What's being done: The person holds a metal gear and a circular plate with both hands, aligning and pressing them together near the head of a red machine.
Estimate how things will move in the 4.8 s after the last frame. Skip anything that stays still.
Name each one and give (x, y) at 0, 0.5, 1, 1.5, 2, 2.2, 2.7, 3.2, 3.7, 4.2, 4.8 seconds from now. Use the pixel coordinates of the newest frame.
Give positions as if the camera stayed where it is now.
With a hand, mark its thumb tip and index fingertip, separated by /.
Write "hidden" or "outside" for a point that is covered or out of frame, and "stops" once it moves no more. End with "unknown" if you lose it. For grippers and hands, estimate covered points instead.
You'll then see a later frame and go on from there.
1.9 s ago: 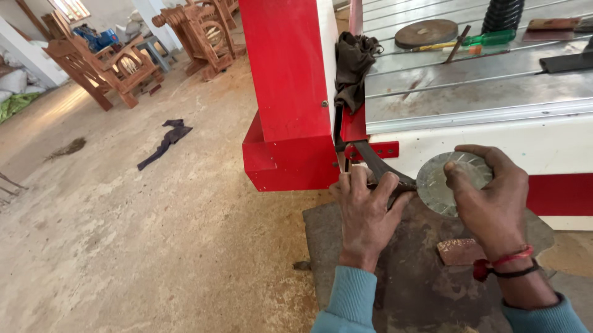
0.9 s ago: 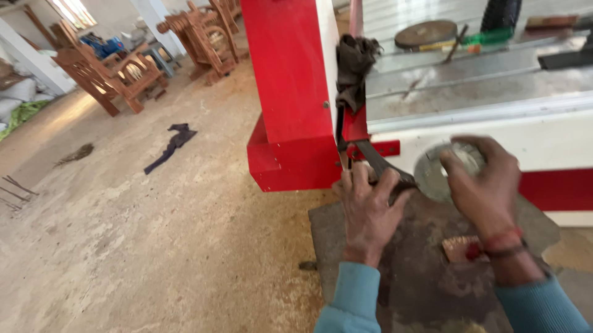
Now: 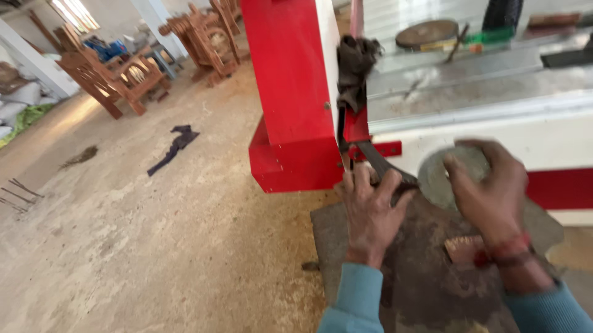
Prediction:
round metal disc: (453, 179) (464, 164) (506, 180) (476, 187) (456, 188) (458, 185) (453, 169) (460, 178) (460, 180) (455, 170) (453, 170)
right hand: (448, 157)/(458, 139) (465, 148)/(470, 134) (501, 162)/(513, 149) (462, 172)/(480, 154) (442, 170)/(458, 151) (446, 167)/(463, 150) (445, 155)/(460, 141) (449, 160)/(465, 143) (453, 167)/(467, 149) (449, 157)/(464, 142) (446, 155)/(463, 142)

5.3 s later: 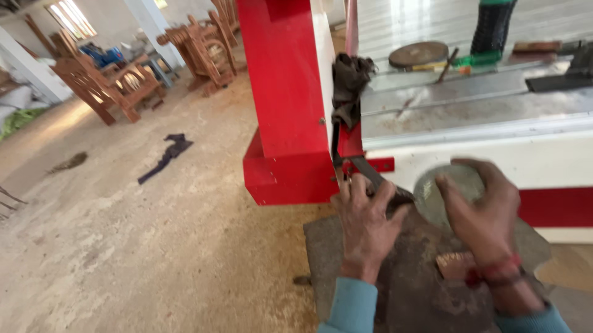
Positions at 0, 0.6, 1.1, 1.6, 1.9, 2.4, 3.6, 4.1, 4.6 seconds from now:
round metal disc: (449, 195) (450, 198) (444, 184) (444, 184) (447, 186) (446, 192) (442, 179) (446, 185) (446, 188)
right hand: (440, 178)/(456, 161) (441, 183)/(457, 164) (437, 167)/(450, 152) (439, 170)/(453, 156) (443, 177)/(457, 163) (440, 175)/(453, 156) (438, 164)/(453, 147) (441, 169)/(456, 155) (437, 171)/(452, 152)

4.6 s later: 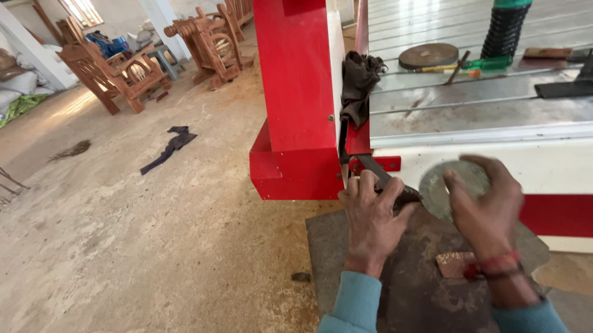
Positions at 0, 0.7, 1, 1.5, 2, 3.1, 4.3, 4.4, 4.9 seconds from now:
round metal disc: (455, 191) (456, 197) (456, 194) (481, 211) (436, 217) (456, 197) (453, 187) (450, 179) (457, 194)
left hand: (416, 208)/(398, 193) (416, 206)/(398, 191) (418, 206)/(400, 191) (418, 206)/(395, 195) (417, 211)/(401, 195) (408, 204)/(388, 184) stops
right hand: (447, 174)/(462, 155) (452, 183)/(468, 168) (451, 178)/(466, 161) (477, 191)/(474, 184) (424, 188)/(417, 198) (440, 185)/(453, 167) (446, 172)/(463, 157) (441, 164)/(458, 146) (448, 175)/(465, 158)

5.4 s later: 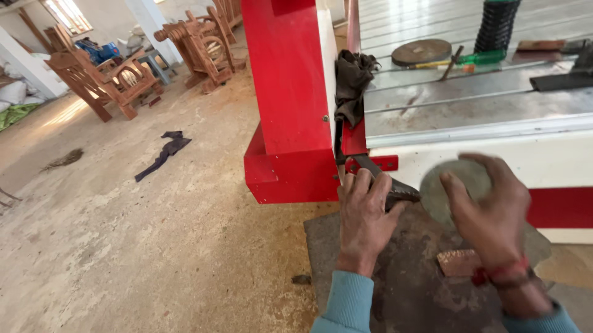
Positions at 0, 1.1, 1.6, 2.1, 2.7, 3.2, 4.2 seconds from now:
round metal disc: (456, 192) (451, 186) (459, 196) (448, 179) (448, 182) (458, 197) (460, 195)

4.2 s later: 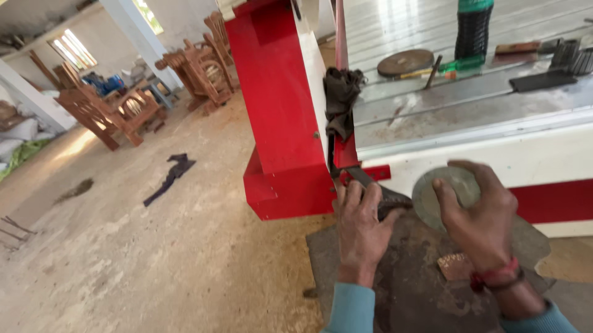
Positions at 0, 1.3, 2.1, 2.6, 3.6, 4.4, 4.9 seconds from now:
round metal disc: (447, 198) (446, 195) (438, 185) (443, 189) (434, 182) (446, 189) (438, 178)
left hand: (401, 212)/(377, 199) (400, 212)/(378, 194) (400, 212)/(378, 194) (400, 212)/(378, 194) (400, 212)/(377, 198) (400, 206)/(380, 183) (399, 209)/(381, 188)
right hand: (439, 178)/(452, 159) (440, 178)/(454, 158) (430, 169)/(443, 149) (437, 172)/(450, 156) (427, 165)/(440, 149) (437, 170)/(450, 157) (433, 164)/(445, 149)

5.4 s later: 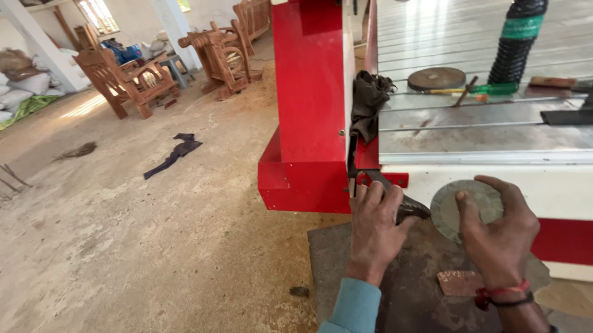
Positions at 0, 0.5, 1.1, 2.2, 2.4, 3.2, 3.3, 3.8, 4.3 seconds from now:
round metal disc: (467, 212) (456, 201) (457, 199) (469, 214) (462, 199) (479, 243) (466, 248) (435, 254) (486, 232)
right hand: (463, 195)/(480, 180) (454, 185)/(469, 170) (455, 185)/(470, 169) (466, 197)/(484, 181) (460, 183)/(477, 168) (469, 224)/(471, 207) (455, 232)/(452, 215) (426, 234)/(426, 225) (472, 219)/(488, 197)

